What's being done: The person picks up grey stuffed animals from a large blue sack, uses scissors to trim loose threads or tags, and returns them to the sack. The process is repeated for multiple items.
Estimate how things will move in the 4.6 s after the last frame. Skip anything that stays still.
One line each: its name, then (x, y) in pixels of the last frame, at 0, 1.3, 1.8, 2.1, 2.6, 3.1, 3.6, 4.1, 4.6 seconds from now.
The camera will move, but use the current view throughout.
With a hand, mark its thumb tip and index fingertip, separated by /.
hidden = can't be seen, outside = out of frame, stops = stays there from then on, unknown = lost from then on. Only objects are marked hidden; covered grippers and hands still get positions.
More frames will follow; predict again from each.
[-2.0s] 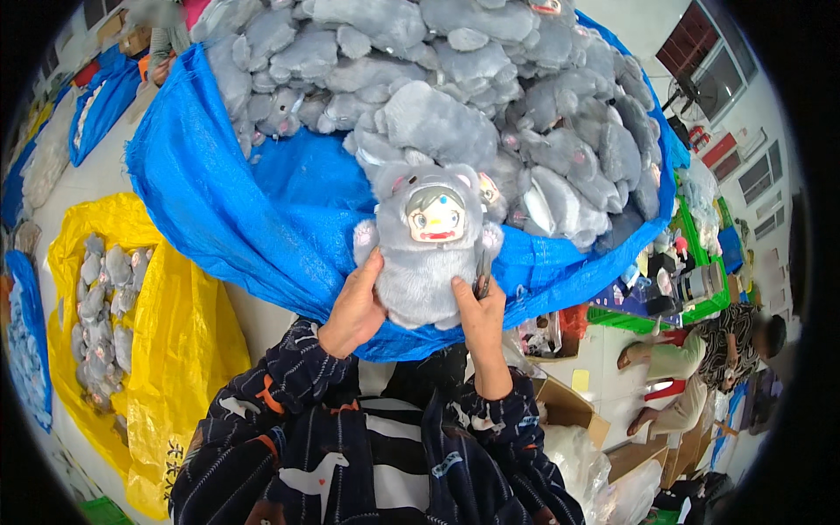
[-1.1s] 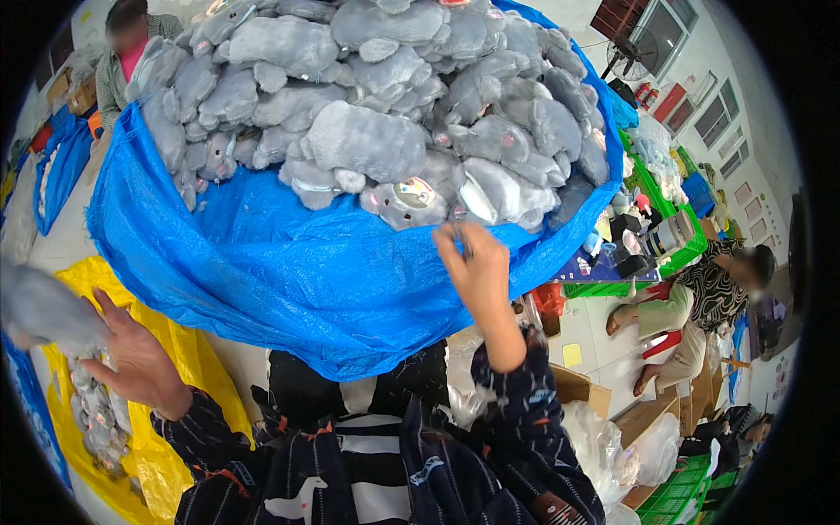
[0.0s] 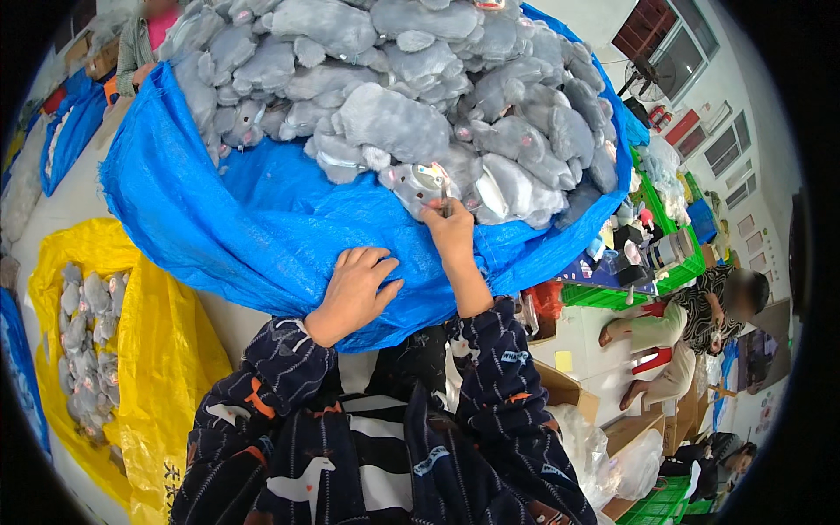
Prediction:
grey plush mouse toy: (430, 184) (406, 279) (409, 282) (406, 289) (398, 295) (392, 289) (403, 284) (392, 273) (394, 266)
small metal thread scissors: (445, 201) (443, 278) (444, 281) (443, 283) (472, 273) (455, 282) (437, 290) (501, 309) (469, 267)
left hand: (395, 284)/(394, 263) (369, 258)/(376, 243) (372, 265)/(379, 249) (382, 272)/(388, 254) (384, 270)/(387, 256) (360, 262)/(366, 249) (378, 263)/(381, 246) (345, 232)/(357, 226) (353, 303)/(334, 265)
right hand: (424, 207)/(429, 207) (440, 291)/(453, 256) (443, 296)/(454, 263) (439, 298)/(448, 267) (453, 292)/(454, 263) (493, 260)/(493, 270) (425, 273)/(429, 263) (474, 305)/(477, 288) (448, 267)/(447, 271)

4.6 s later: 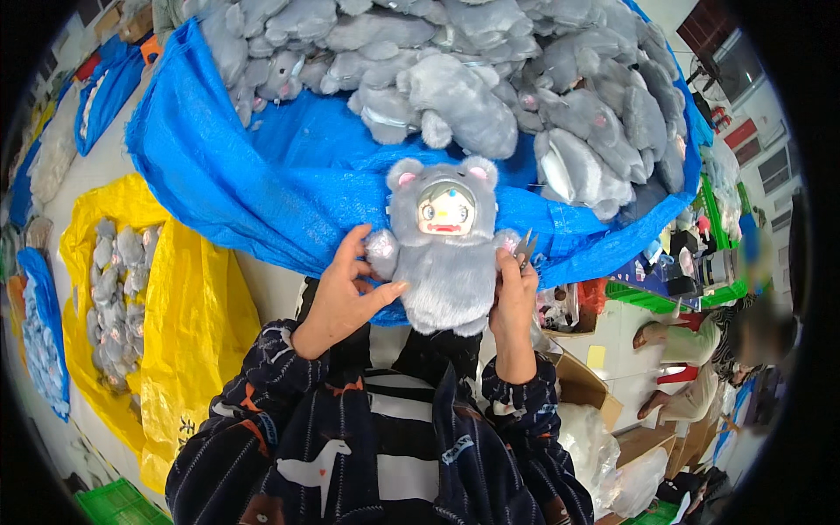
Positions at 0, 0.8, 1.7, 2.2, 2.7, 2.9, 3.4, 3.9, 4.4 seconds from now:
grey plush mouse toy: (444, 247) (452, 237) (451, 258) (439, 266) (454, 260) (455, 263) (448, 260) (471, 270) (468, 226)
small metal thread scissors: (525, 252) (456, 248) (554, 212) (508, 217) (480, 362) (507, 339) (523, 275) (561, 258) (511, 364)
left hand: (393, 278)/(376, 234) (415, 256)/(426, 241) (411, 244)/(420, 233) (411, 249)/(420, 231) (409, 249)/(415, 232) (406, 255)/(410, 236) (404, 234)/(400, 208) (448, 308)/(452, 257) (434, 270)/(462, 223)
right hand: (502, 249)/(500, 253) (450, 260)/(462, 220) (543, 219)/(535, 187) (470, 205)/(467, 218) (457, 366)/(461, 354) (485, 333)/(493, 336) (503, 267)/(515, 248) (546, 246)/(530, 263) (489, 307)/(508, 294)

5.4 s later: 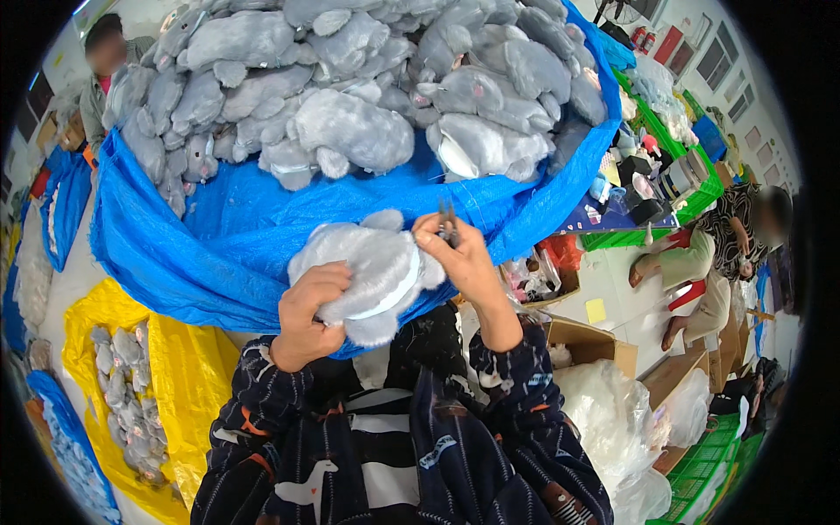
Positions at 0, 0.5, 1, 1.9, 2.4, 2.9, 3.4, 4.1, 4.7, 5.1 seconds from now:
grey plush mouse toy: (367, 273) (366, 246) (36, 321) hidden hidden hidden hidden hidden hidden hidden
grey plush mouse toy: (354, 130) (354, 130) (351, 129) (369, 271) (398, 267) (406, 274) (357, 273) (355, 275) (353, 267) (348, 271)
small metal thread scissors: (449, 224) (381, 354) (395, 163) (444, 273) (393, 324) (440, 330) (438, 340) (416, 257) (422, 232) (378, 248)
left hand: (343, 306)/(341, 294) (347, 290)/(332, 261) (97, 370)/(84, 330) (357, 293)/(347, 261) (380, 309)/(368, 274) (378, 310)/(368, 277) (326, 291)/(319, 257) (328, 290)/(321, 255) (330, 276)/(315, 233) (360, 262)/(328, 220)
right hand: (418, 236)/(418, 234) (362, 326)/(360, 309) (388, 170)/(398, 138) (415, 275)/(407, 238) (404, 305)/(395, 285) (433, 315)/(426, 282) (422, 353)/(404, 352) (410, 268)/(413, 245) (397, 240)/(406, 219) (373, 259)/(379, 235)

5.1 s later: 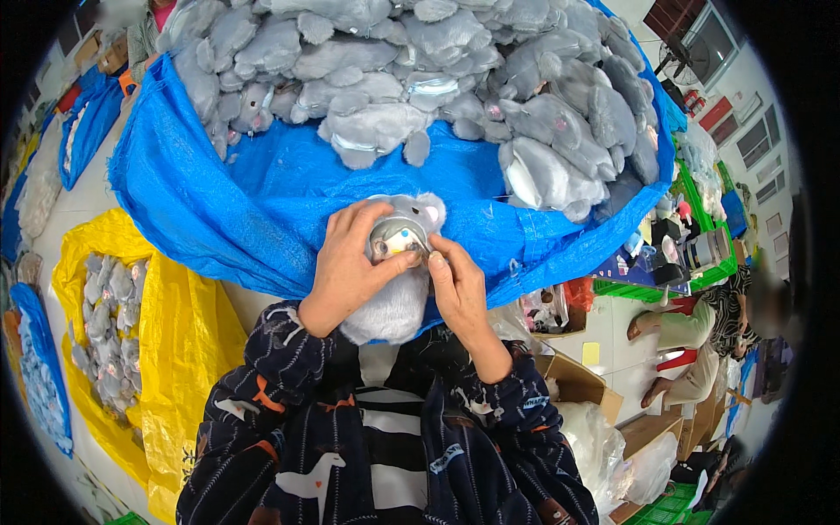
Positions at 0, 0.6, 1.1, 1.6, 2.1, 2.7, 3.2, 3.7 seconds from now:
grey plush mouse toy: (398, 266) (398, 264) (394, 263) (400, 265) (400, 264) (402, 264) (443, 271) (466, 284)
small metal thread scissors: (430, 249) (437, 242) (423, 237) hidden hidden (499, 292) (442, 299) (442, 316)
left hand: (410, 260)/(388, 209) (406, 273)/(392, 215) (410, 272)/(398, 216) (411, 273)/(396, 217) (408, 273)/(397, 216) (411, 283)/(357, 212) (426, 301)/(415, 244) (433, 315)/(442, 277)
right hand: (423, 260)/(432, 237) (432, 252)/(437, 226) (425, 248)/(420, 221) (458, 231)/(453, 215) (450, 219)/(452, 224) (475, 282)/(480, 269) (438, 296)/(441, 265) (453, 310)/(456, 295)

